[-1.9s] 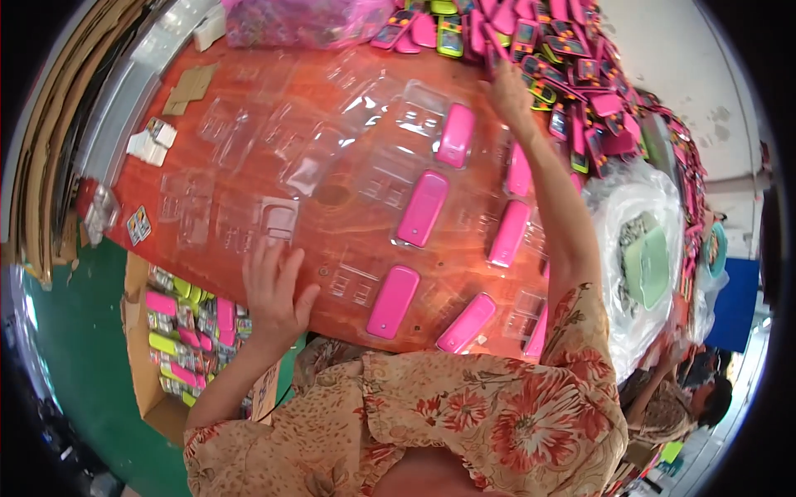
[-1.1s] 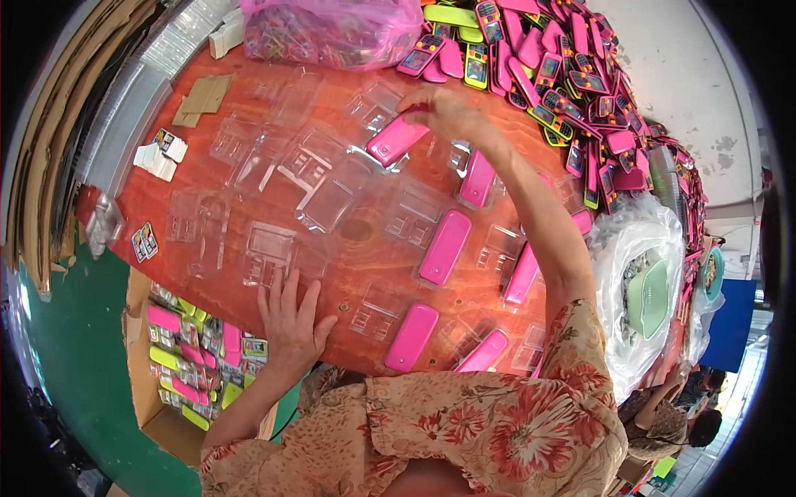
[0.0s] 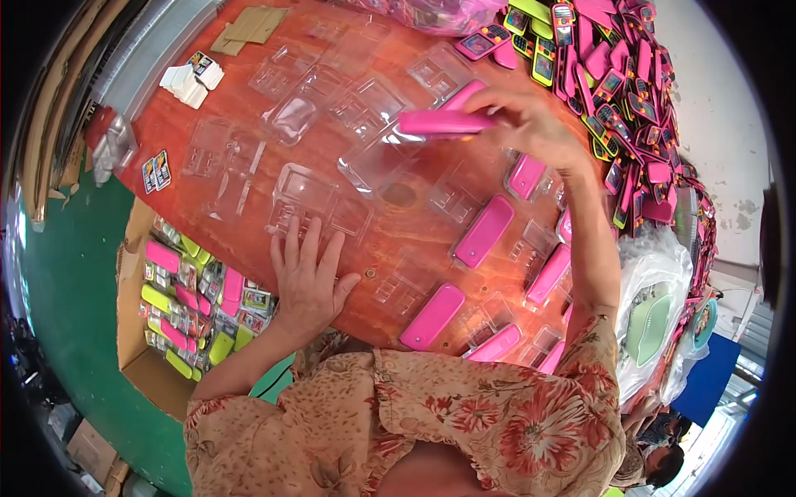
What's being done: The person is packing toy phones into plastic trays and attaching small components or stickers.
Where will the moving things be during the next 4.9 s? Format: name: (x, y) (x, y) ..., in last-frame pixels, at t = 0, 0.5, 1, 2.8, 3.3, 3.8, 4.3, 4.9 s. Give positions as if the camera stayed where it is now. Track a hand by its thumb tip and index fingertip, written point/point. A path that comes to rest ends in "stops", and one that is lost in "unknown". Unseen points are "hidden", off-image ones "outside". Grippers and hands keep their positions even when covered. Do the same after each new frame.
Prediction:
pink toy phone: (445, 122) (396, 146) (381, 149) stops
pink toy phone: (481, 42) (481, 42) (478, 46) (240, 141) (267, 134) (319, 65) (321, 90) (317, 98)
pink toy phone: hidden hidden hidden (390, 42) (362, 45) stops
left hand: (358, 276)/(340, 236) (360, 276)/(340, 234) (360, 242)/(339, 195) (226, 141)/(239, 121) (248, 134)/(264, 120) (290, 49)/(310, 47) (342, 65)/(350, 55) (339, 76)/(341, 66)
right hand: (493, 134)/(473, 111) (439, 142)/(410, 136) (479, 66)/(466, 46) (398, 16)/(391, 12) (287, 85)/(276, 68) (353, 50)/(352, 55) (525, 64)/(548, 64) (557, 71)/(563, 71)

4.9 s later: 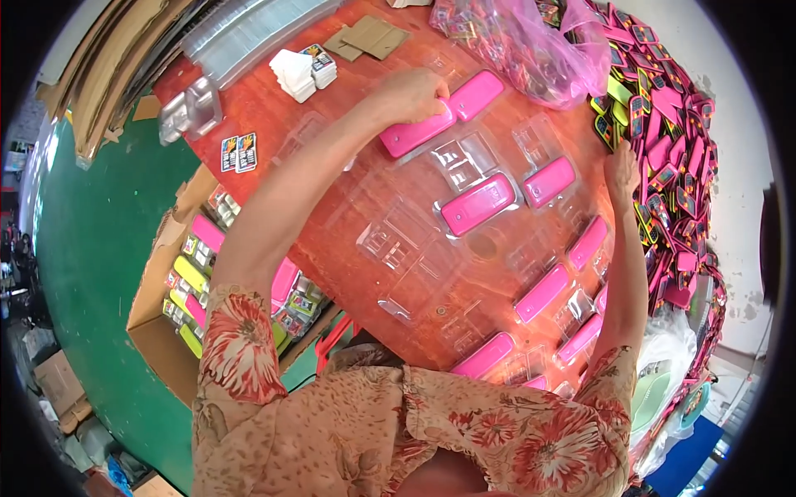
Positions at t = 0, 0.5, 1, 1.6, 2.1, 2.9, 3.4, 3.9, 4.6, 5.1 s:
lime green toy phone: hidden (542, 116) (334, 196) (318, 174) (331, 189) (337, 190) (348, 235) stops
lime green toy phone: hidden hidden hidden hidden hidden hidden (452, 233) (445, 296) stops
left hand: (441, 113)/(443, 102) (337, 72)/(346, 66) (308, 204)/(309, 166) (314, 163)/(309, 126) (318, 191)/(322, 170) (331, 216)/(337, 193) (389, 308)/(394, 295) (394, 308)/(388, 288) (410, 245)/(397, 200) (427, 237)/(410, 193)
right hand: (621, 151)/(625, 152) (584, 128)/(572, 111) (347, 167)/(338, 161) (386, 178)/(375, 155) (587, 153)/(581, 147) (631, 126)/(650, 106) (421, 287)/(419, 282) (464, 269)/(448, 246) (468, 349)/(475, 318) (537, 194)/(557, 165)

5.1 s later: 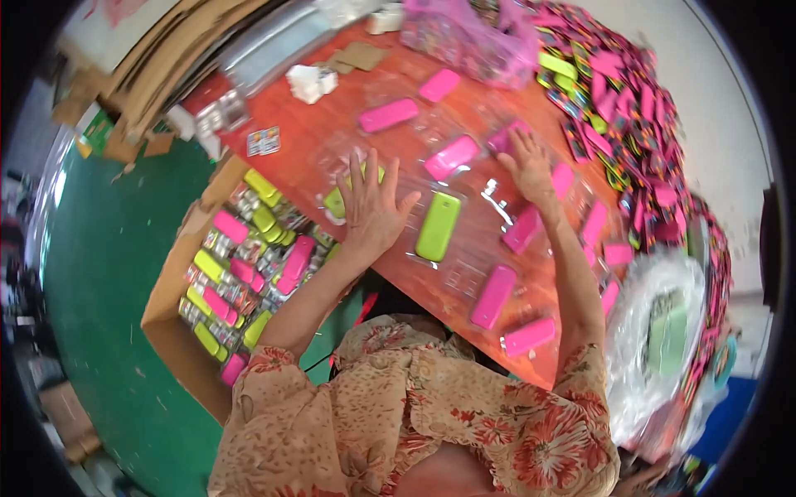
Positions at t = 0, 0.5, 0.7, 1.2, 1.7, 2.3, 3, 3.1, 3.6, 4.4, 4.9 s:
bunch of printed cards: (262, 142) (262, 142) (262, 142) (244, 172) (275, 155) (421, 131) (352, 119) (348, 119) (358, 113) (353, 119) (391, 126)
left hand: (413, 195)/(395, 160) (251, 161)/(241, 156) (242, 148)/(244, 162) (259, 171)/(259, 164) (285, 162)/(286, 154) (424, 127)/(434, 129) (357, 116)/(360, 118) (353, 117)/(357, 116) (367, 108)/(371, 113) (358, 117)/(363, 118) (400, 117)/(403, 126)
right hand: (503, 158)/(514, 133) (377, 103)/(380, 92) (295, 125)/(308, 122) (265, 176)/(253, 146) (298, 168)/(308, 157) (443, 127)/(437, 129) (434, 66)/(432, 63) (435, 64)/(431, 62) (378, 108)/(375, 104) (388, 100)/(388, 99) (416, 124)/(412, 123)

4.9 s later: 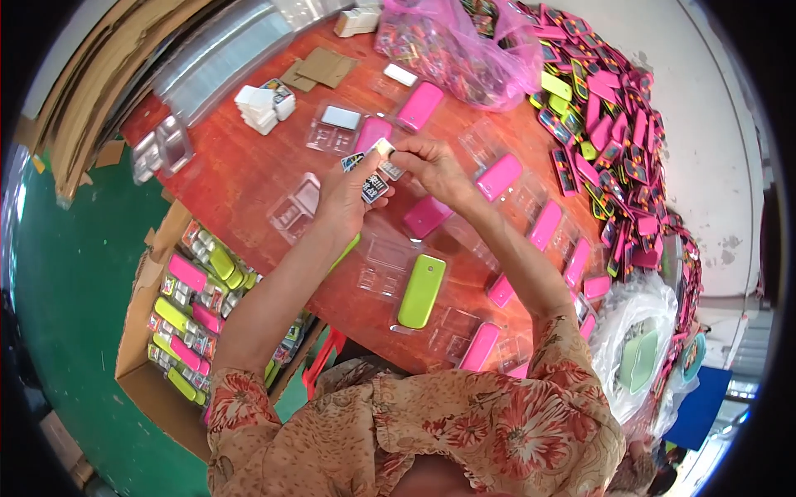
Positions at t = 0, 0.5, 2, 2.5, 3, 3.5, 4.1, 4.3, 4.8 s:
bunch of printed cards: (371, 175) (409, 173) (372, 224) (281, 236) (324, 231) (366, 263) (423, 291) (431, 304) (486, 333)
small white-backed card: (387, 157) (478, 130) stops
small white-backed card: hidden hidden (395, 192) (304, 197) (305, 203) stops
small white-backed card: hidden hidden hidden hidden (399, 213) (393, 254) stops
left hand: (377, 153)/(380, 160) (412, 161)/(417, 161) (374, 207)/(379, 207) (279, 219)/(285, 215) (330, 212)/(339, 204) (372, 249)/(374, 241) (431, 281)/(434, 269) (439, 295)/(442, 286) (498, 329)/(498, 323)
right hand: (396, 160)/(391, 157) (485, 140)/(485, 134) (410, 201)/(404, 192) (325, 214)/(331, 207) (417, 212)/(415, 206) (408, 260)/(411, 243) (461, 330)/(457, 318) (461, 326)/(469, 310) (519, 341)/(524, 338)

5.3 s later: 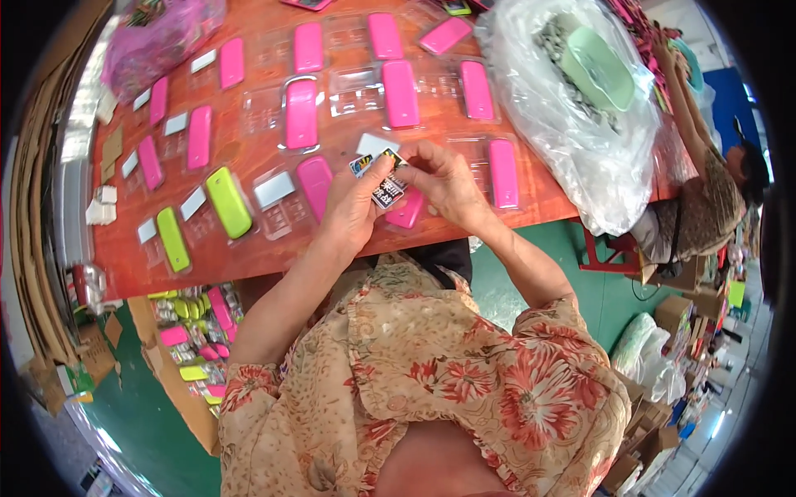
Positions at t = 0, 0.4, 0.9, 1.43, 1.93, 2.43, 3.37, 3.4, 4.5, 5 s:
bunch of printed cards: (381, 179) (413, 163) (410, 138) (385, 117) (334, 129) (319, 126) (260, 116) (263, 111) hidden hidden
small white-backed card: (393, 159) (458, 150) (457, 159) stops
small white-backed card: hidden hidden (445, 96) (434, 69) stops
small white-backed card: hidden hidden hidden hidden hidden (316, 102) hidden hidden (253, 100) (253, 100)
small white-backed card: hidden hidden hidden hidden hidden hidden (258, 97) (260, 94) (270, 39) (270, 39)
left hand: (389, 158)/(393, 158) (420, 153)/(420, 144) (417, 119)/(418, 122) (390, 102)/(391, 104) (333, 117)/(339, 115) (317, 109)/(324, 113) (260, 102)/(267, 102) (262, 96)/(270, 98) (285, 82)/(295, 82) (133, 221)/(127, 217)
right hand: (406, 179)/(403, 167) (478, 168)/(469, 157) (461, 108)/(456, 99) (413, 98)/(415, 80) (382, 98)/(377, 94) (340, 111)/(335, 105) (276, 99)/(270, 97) (276, 95)/(269, 94) (388, 26)/(382, 24) (365, 21)/(365, 16)

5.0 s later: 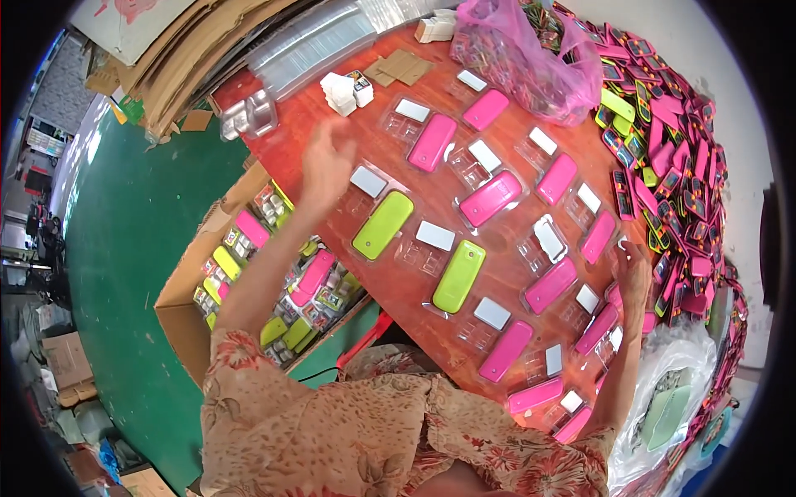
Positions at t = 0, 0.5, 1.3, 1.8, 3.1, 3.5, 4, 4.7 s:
small white-backed card: hidden hidden hidden hidden hidden (549, 273) (626, 297) (648, 274)
bunch of printed cards: (338, 89) (338, 89) (355, 97) (362, 97) (474, 197) (547, 303) (580, 311) (569, 308)
left hand: (359, 143)/(355, 130) (343, 103)/(347, 73) (359, 115)/(358, 93) (358, 113)/(355, 96) (476, 187)/(485, 179) (550, 292)/(552, 290) (576, 301)/(581, 291) (563, 295)/(570, 284)
right hand: (624, 251)/(626, 246) (419, 136)/(415, 120) (377, 104)/(376, 90) (379, 99)/(383, 98) (474, 217)/(491, 196) (558, 282)/(558, 276) (631, 308)/(629, 301) (649, 283)/(648, 283)

